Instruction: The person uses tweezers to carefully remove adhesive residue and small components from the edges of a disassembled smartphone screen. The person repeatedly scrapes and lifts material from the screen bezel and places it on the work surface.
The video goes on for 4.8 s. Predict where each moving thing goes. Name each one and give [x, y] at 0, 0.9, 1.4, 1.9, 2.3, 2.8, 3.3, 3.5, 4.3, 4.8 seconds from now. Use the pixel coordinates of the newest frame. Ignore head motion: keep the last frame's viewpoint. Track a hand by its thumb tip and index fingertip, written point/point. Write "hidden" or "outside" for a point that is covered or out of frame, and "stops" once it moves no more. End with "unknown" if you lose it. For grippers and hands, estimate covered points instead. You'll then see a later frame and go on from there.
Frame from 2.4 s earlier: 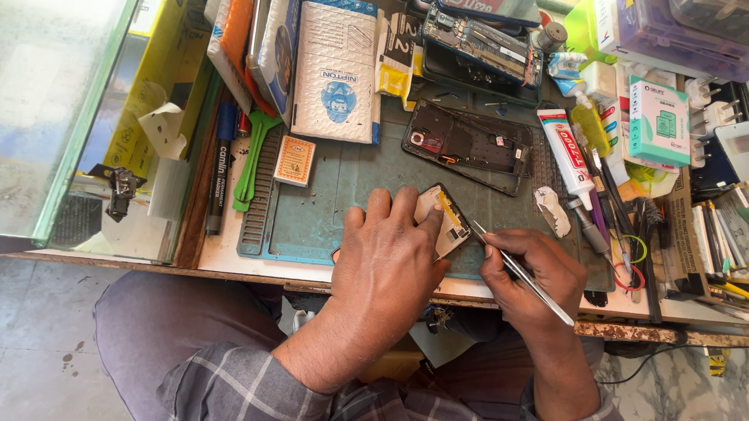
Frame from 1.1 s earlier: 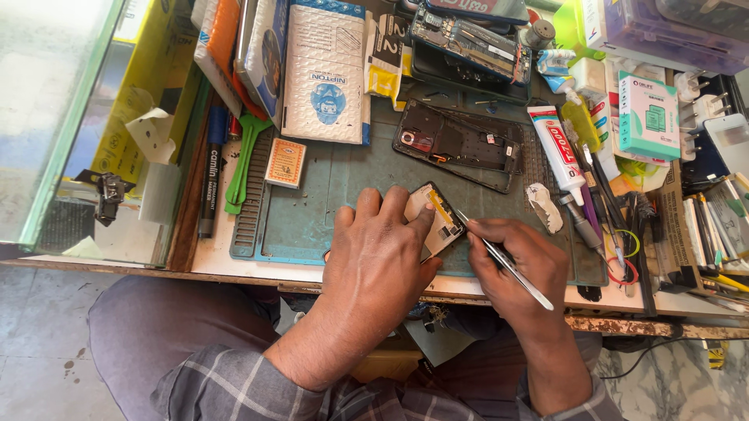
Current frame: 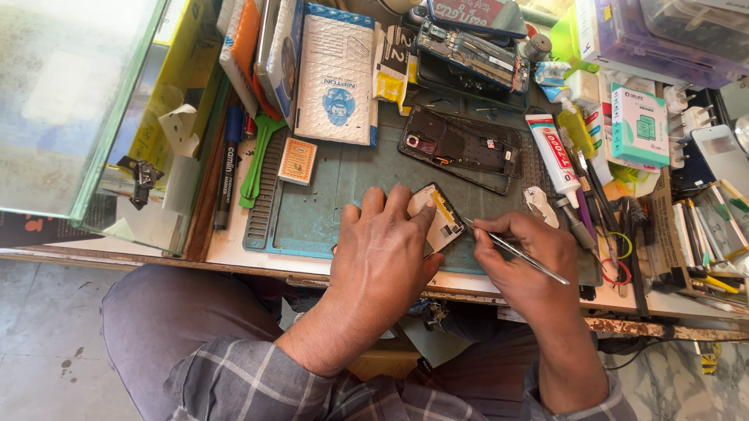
silver metal tweezers: [516, 251] [512, 233] [523, 238] [524, 231] [531, 232] [521, 216] [530, 212] [525, 203] [531, 206] [507, 191]
right hand: [477, 234]/[485, 227] [469, 220]/[472, 211] [478, 227]/[478, 219] [476, 226]/[478, 217] [481, 227]/[482, 221] [475, 221]/[474, 210] [487, 227]/[482, 216] [483, 219]/[477, 211] [486, 216]/[484, 208] [478, 205]/[471, 200]

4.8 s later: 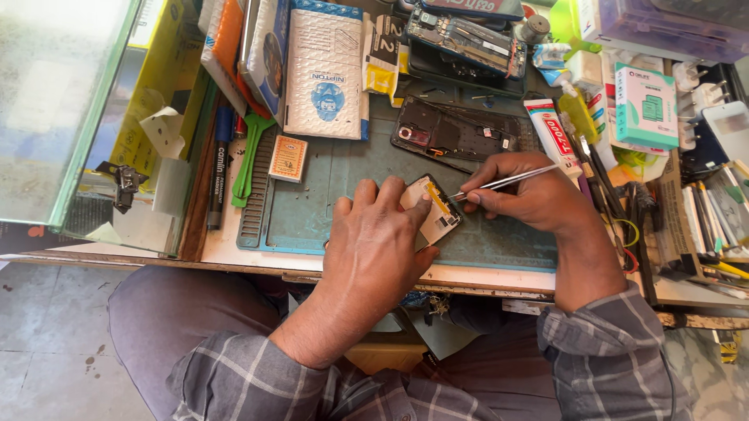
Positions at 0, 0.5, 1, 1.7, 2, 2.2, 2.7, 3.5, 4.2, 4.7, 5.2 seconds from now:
silver metal tweezers: [504, 181] [514, 180] [505, 179] [513, 180] [503, 177] [500, 177] [511, 176] [497, 189] [499, 194] [493, 194] [499, 191]
right hand: [475, 197]/[468, 192] [475, 199]/[471, 194] [473, 195]/[467, 190] [474, 196]/[470, 193] [467, 189]/[461, 182] [464, 188]/[460, 183] [471, 180]/[469, 173] [450, 185]/[450, 177] [453, 195]/[458, 188] [445, 189]/[448, 181] [448, 188]/[453, 182]

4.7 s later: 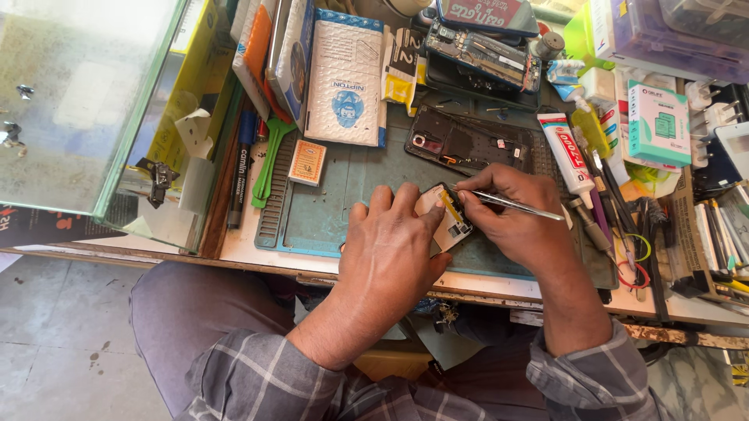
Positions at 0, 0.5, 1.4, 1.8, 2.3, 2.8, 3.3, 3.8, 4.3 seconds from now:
silver metal tweezers: [509, 203] [515, 201] [535, 228] [515, 242] [526, 229] [516, 218] [499, 196] [501, 200] [518, 214]
right hand: [462, 196]/[465, 189] [465, 196]/[470, 190] [486, 217]/[486, 204] [484, 223]/[476, 210] [480, 221]/[489, 207] [473, 220]/[487, 207] [457, 195]/[474, 187] [459, 197]/[477, 189] [472, 213]/[488, 206]

